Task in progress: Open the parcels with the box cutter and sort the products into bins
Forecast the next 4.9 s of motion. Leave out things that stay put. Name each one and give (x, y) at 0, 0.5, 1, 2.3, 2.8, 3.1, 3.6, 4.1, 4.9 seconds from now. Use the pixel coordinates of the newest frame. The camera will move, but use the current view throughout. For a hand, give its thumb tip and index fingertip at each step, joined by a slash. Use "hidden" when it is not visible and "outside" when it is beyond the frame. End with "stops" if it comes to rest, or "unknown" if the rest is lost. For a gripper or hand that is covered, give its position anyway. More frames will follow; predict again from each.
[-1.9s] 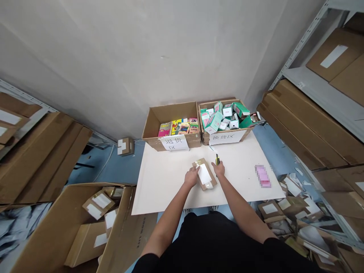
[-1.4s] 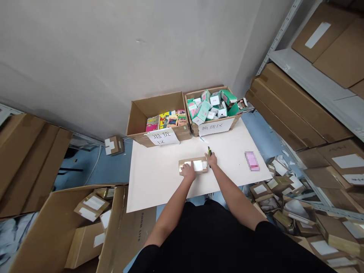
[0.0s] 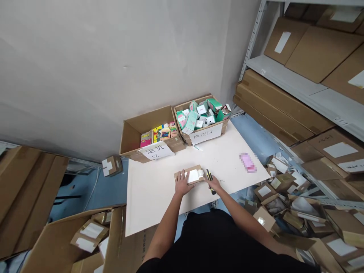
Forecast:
small brown cardboard parcel: (190, 177) (187, 174) (175, 175) (167, 182) (165, 180) (165, 179) (169, 181) (172, 178) (174, 179)
black and yellow box cutter: (210, 181) (197, 165) (185, 181) (159, 172) (162, 175) (175, 188) (189, 190) (193, 187) (192, 181)
left hand: (194, 185)/(188, 171) (190, 185)/(182, 176) (173, 186)/(169, 179) (167, 185)/(161, 172) (165, 185)/(160, 173) (163, 185)/(159, 172) (171, 183)/(162, 175) (175, 182)/(174, 172) (177, 181)/(175, 172)
right hand: (204, 177)/(208, 180) (194, 163)/(196, 165) (182, 175)/(184, 179) (158, 176)/(161, 173) (164, 183)/(164, 179) (176, 194)/(175, 192) (185, 186)/(187, 188) (191, 180)/(192, 185) (186, 176)/(190, 182)

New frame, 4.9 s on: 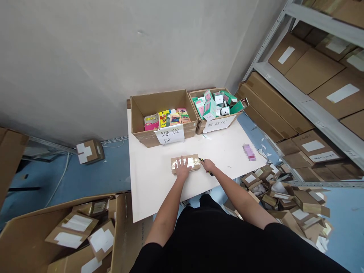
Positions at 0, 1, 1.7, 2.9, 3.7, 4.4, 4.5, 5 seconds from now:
small brown cardboard parcel: (185, 164) (182, 166) (178, 165) (180, 164) (185, 164) (199, 162) stops
black and yellow box cutter: (206, 165) (194, 159) (197, 163) (202, 170) (211, 162) (219, 155) stops
left hand: (190, 166)/(186, 158) (178, 175)/(177, 168) (181, 175)/(178, 163) (185, 170)/(184, 161) (183, 167)/(175, 163) (193, 163)/(192, 169) (193, 164)/(193, 170) (192, 169)/(191, 169)
right hand: (200, 161)/(203, 167) (188, 158)/(193, 159) (189, 163)/(195, 162) (196, 165)/(200, 171) unknown

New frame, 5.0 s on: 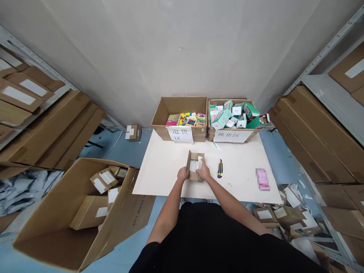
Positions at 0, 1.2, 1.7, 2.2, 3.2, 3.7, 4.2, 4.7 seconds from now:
left hand: (188, 170)/(188, 170) (195, 179)/(192, 173) (196, 184)/(193, 180) stops
right hand: (197, 170)/(201, 158) (200, 162)/(197, 151) (200, 159)/(199, 153) (198, 172)/(195, 165) (196, 164)/(195, 157) (196, 162)/(195, 157) (194, 162)/(194, 159) (193, 166)/(194, 159)

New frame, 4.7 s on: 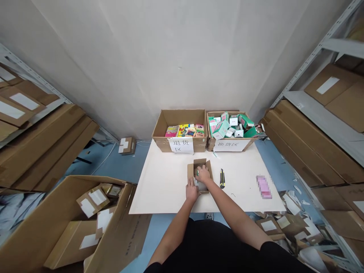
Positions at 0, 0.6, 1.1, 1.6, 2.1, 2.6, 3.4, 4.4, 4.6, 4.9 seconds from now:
small brown cardboard parcel: (200, 175) (180, 172) (164, 173) (160, 173) stops
green and white product box: hidden (180, 175) (173, 164) (189, 176) stops
pink tumbler with silver lid: hidden hidden hidden hidden hidden hidden (189, 172) (186, 156) (183, 154) (183, 155)
crumpled white packing wrap: (200, 180) (179, 180) (165, 176) (163, 173) stops
left hand: (200, 194)/(197, 190) (180, 189)/(181, 183) (164, 188)/(164, 185) (159, 189)/(160, 182) (180, 178)/(184, 170) (186, 173)/(189, 171) unknown
right hand: (196, 177)/(197, 170) (181, 174)/(180, 169) (178, 161)/(179, 155) (189, 179)/(193, 166) (193, 178)/(192, 167) (191, 178)/(194, 167) (194, 173)/(195, 167) (186, 151)/(192, 146) (183, 147)/(191, 143) (180, 147)/(188, 141)

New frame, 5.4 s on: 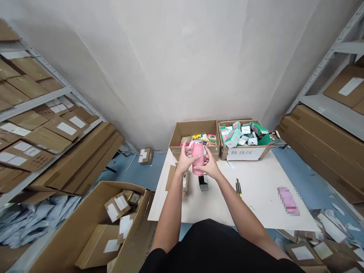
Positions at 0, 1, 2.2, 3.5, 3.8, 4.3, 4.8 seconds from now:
pink tumbler with silver lid: (198, 159) (200, 156) (200, 157) (198, 172) (203, 180) hidden hidden
left hand: (200, 156)/(186, 139) (201, 150)/(187, 134) (199, 155)/(190, 138) (199, 174)/(195, 165) (204, 185)/(203, 175) (202, 180)/(201, 180) unknown
right hand: (194, 168)/(206, 145) (199, 168)/(210, 143) (194, 167)/(206, 144) (208, 175)/(207, 184) (208, 178)/(207, 184) (204, 186)/(204, 182) (204, 190)/(206, 183)

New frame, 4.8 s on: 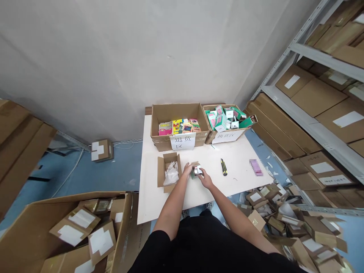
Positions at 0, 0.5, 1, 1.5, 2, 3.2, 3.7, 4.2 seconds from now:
green and white product box: (196, 171) (197, 171) (198, 170) (198, 171) (200, 171) (237, 116) (228, 110) (228, 113)
right hand: (199, 176)/(199, 169) (201, 176)/(201, 170) (203, 172)/(201, 171) (204, 173)/(201, 173) (202, 173)/(202, 170) (242, 117)/(242, 114) (235, 116)/(236, 109) (228, 127)/(228, 119)

